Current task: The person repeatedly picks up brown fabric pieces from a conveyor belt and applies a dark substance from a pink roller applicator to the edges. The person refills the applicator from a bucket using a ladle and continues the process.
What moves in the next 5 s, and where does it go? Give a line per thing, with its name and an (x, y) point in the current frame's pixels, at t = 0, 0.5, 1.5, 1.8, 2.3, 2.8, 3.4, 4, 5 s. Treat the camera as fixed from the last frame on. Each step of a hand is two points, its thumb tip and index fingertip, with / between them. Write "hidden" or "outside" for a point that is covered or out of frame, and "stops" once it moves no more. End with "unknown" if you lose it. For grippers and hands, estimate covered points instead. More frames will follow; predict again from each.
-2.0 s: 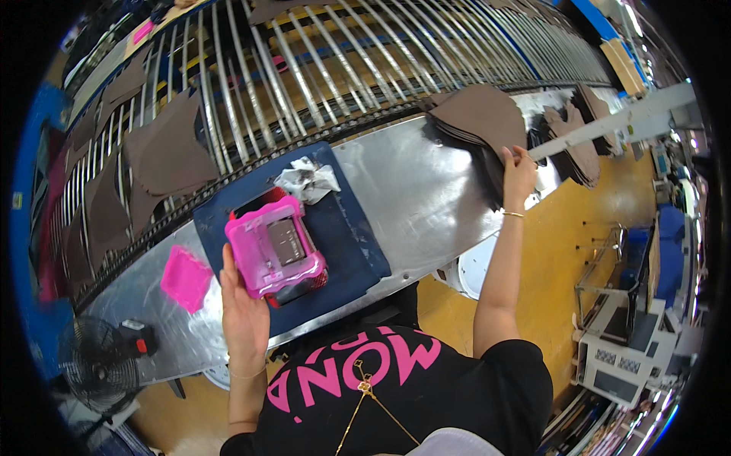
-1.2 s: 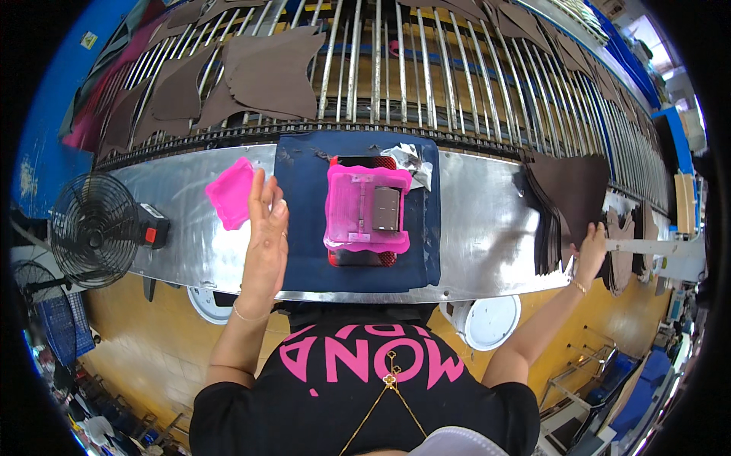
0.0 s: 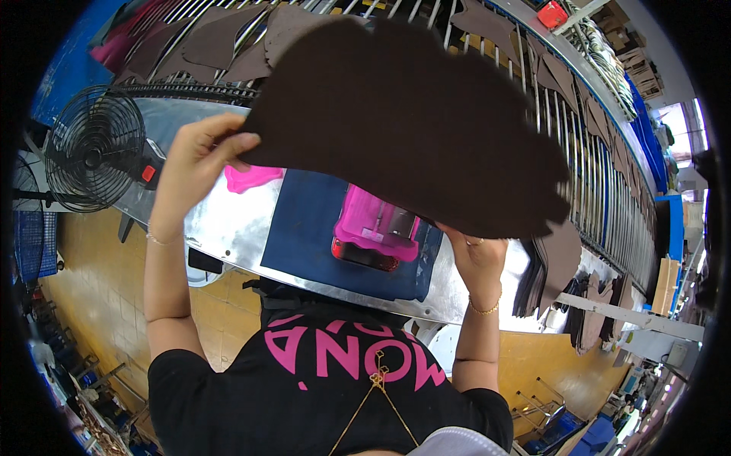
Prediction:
brown fabric piece: (400, 125) (502, 283) (412, 90) stops
brown fabric piece: (562, 253) (562, 253) (562, 253) (562, 253) (557, 252) (603, 207) (393, 88) (455, 208) (499, 72)
left hand: (250, 139)/(256, 129) (393, 206)/(398, 197) (246, 137)/(247, 117) (263, 120)/(268, 105) (279, 126)/(283, 106) (333, 129)/(336, 92) (199, 120)/(206, 106) (332, 173)/(333, 166) outside
right hand: (443, 224)/(443, 220) (511, 281)/(509, 275) (484, 123)/(491, 124) (558, 257)/(564, 266) (550, 285)/(554, 299) (596, 270)/(599, 264) (420, 199)/(427, 197) (471, 256)/(474, 251) (545, 126)/(558, 119)

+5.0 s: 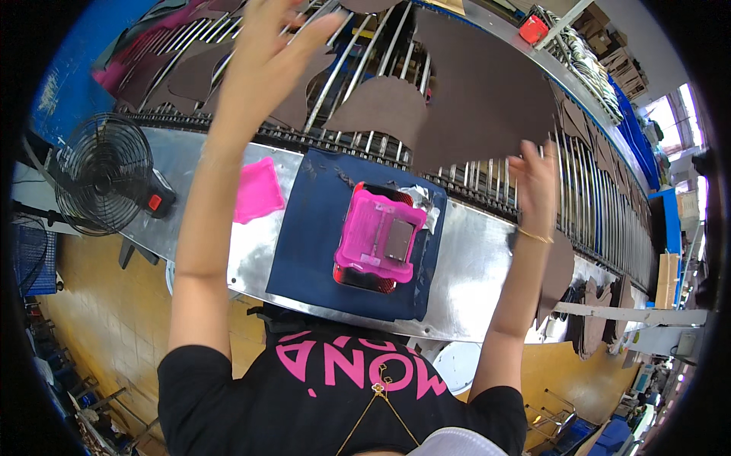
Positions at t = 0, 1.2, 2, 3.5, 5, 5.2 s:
brown fabric piece: (480, 97) (357, 96) stops
brown fabric piece: (560, 264) (548, 260) (562, 250) (497, 276) (376, 83) (382, 71)
left hand: (334, 27)/outside (254, 145)/(250, 118) (281, 160)/(273, 118) (391, 234)/(397, 224) (220, 205)/(205, 180) (229, 198)/(215, 172)
right hand: (526, 144)/(540, 135) (547, 292)/(548, 308) (569, 282)/(576, 281) (493, 295)/(496, 292) (396, 99)/(399, 95) (396, 99)/(401, 90)

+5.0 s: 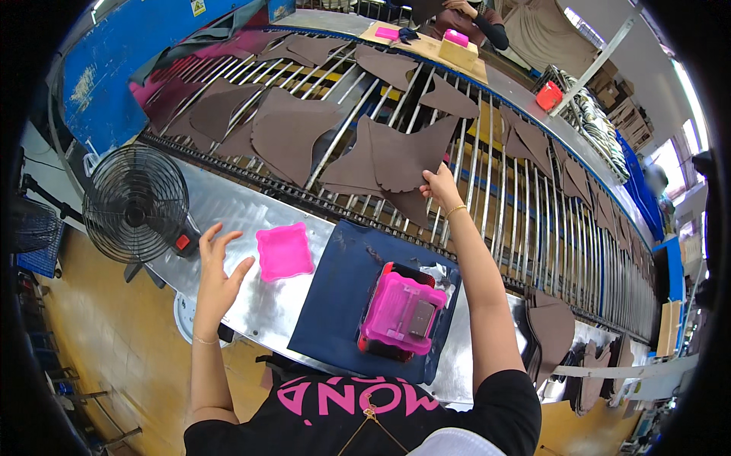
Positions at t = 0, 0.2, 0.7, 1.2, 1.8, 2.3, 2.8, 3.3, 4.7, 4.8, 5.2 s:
brown fabric piece: (405, 154) (412, 141) (390, 148) (390, 148) (390, 148) (390, 148) (390, 148) hidden hidden hidden hidden
brown fabric piece: (553, 328) (553, 328) (553, 328) (553, 328) (553, 325) (577, 310) (447, 222) (425, 217) (472, 152) (415, 132) (375, 147)
left hand: (254, 261)/(240, 234) (264, 256)/(250, 228) (271, 259)/(259, 228) (301, 245)/(299, 211) (306, 260)/(303, 224) (332, 258)/(336, 216) (317, 208)/(331, 201) (270, 218)/(273, 205) (437, 154)/(435, 147) (392, 142)/(390, 137) (357, 157)/(352, 157)
right hand: (422, 169)/(424, 165) (422, 169)/(426, 160) (419, 165)/(418, 173) (547, 356)/(551, 366) (544, 355)/(550, 366) (578, 349)/(586, 342) (498, 289)/(505, 264) (429, 294)/(435, 290) (569, 347)/(574, 345) (554, 355)/(562, 359) (545, 356)/(552, 367)

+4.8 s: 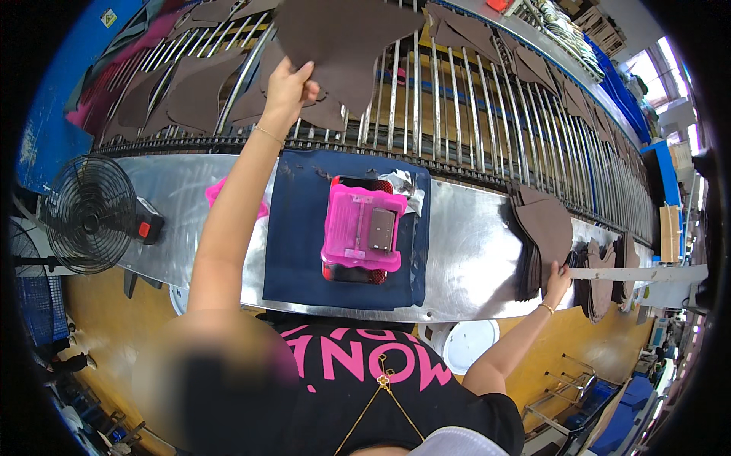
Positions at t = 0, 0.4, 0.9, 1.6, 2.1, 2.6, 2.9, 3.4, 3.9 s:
brown fabric piece: (337, 46) (308, 76) (296, 83) stops
brown fabric piece: (545, 225) (545, 225) (545, 226) (474, 108) (353, 128) (471, 234) (539, 185) (398, 100) (370, 103)
left hand: (314, 63)/(313, 59) (292, 92)/(288, 94) (268, 109)/(254, 99) (330, 127)/(332, 115) (211, 170)/(212, 165) (357, 212)/(354, 207) (422, 202)/(425, 182) (212, 172)/(195, 138) (234, 160)/(225, 130)
right hand: (555, 260)/(564, 264) (546, 262)/(555, 273) (544, 262)/(554, 271) (499, 199)/(496, 188) (404, 216)/(404, 207) (492, 264)/(493, 257) (557, 236)/(555, 232) (439, 126)/(439, 124) (540, 220)/(546, 226)

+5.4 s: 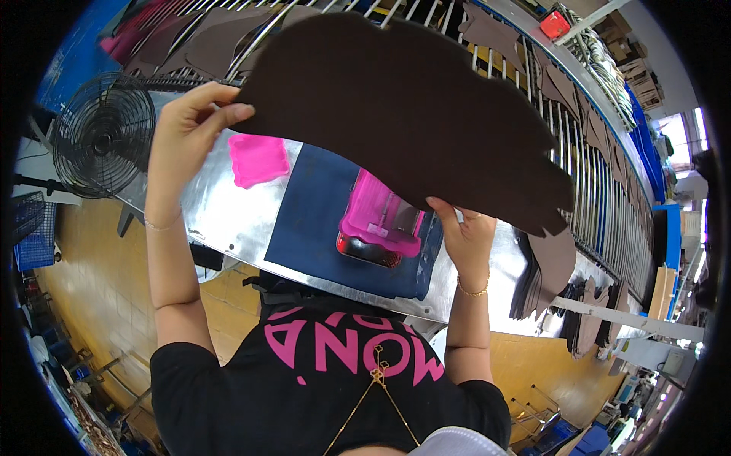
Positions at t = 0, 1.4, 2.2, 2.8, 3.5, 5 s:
brown fabric piece: (400, 114) (507, 81) (403, 75) stops
brown fabric piece: (554, 256) (554, 256) (554, 256) (554, 255) (556, 115) (585, 223)
left hand: (238, 109)/(241, 96) (357, 29)/outside (249, 113)/(248, 83) (278, 104)/(284, 82) (383, 106)/(385, 73) (528, 208)/(516, 193)
right hand: (433, 199)/(436, 187) (522, 134)/(527, 131) (519, 167)/(520, 169) (542, 284)/(548, 305) (564, 208)/(564, 195) (588, 293)/(585, 291)

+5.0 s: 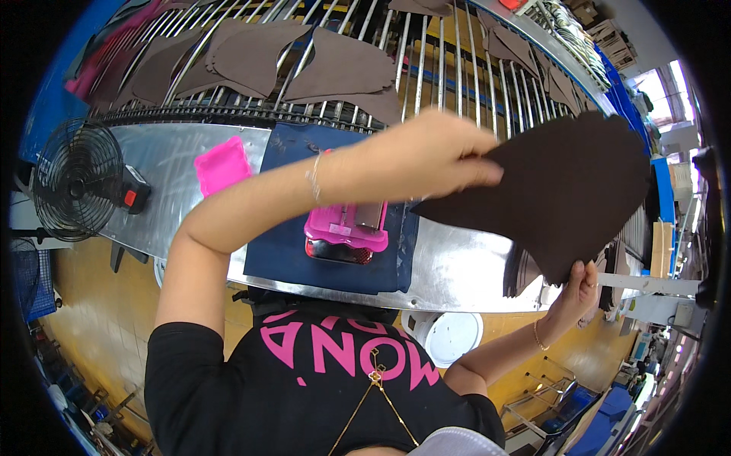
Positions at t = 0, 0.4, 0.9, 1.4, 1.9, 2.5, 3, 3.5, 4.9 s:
brown fabric piece: (560, 188) (416, 22) (362, 55) (351, 60) stops
brown fabric piece: hidden (537, 225) (537, 225) (537, 225) (537, 222) (531, 97) (349, 79) (442, 204) (339, 24)
left hand: (489, 184)/(475, 169) (372, 54)/(374, 50) (346, 82)/(342, 78) (309, 83)/(302, 82) (278, 88)/(283, 78) (358, 92)/(360, 71) (181, 109)/(185, 104) (311, 176)/(312, 171) (324, 53)/(312, 39)
right hand: (579, 260)/(575, 258) (543, 253)/(553, 260) (532, 259)/(537, 272) (530, 257)/(535, 273) (530, 262)/(535, 272) (569, 208)/(568, 193) (378, 197)/(389, 195) (448, 247)/(452, 237) (523, 256)/(535, 266)

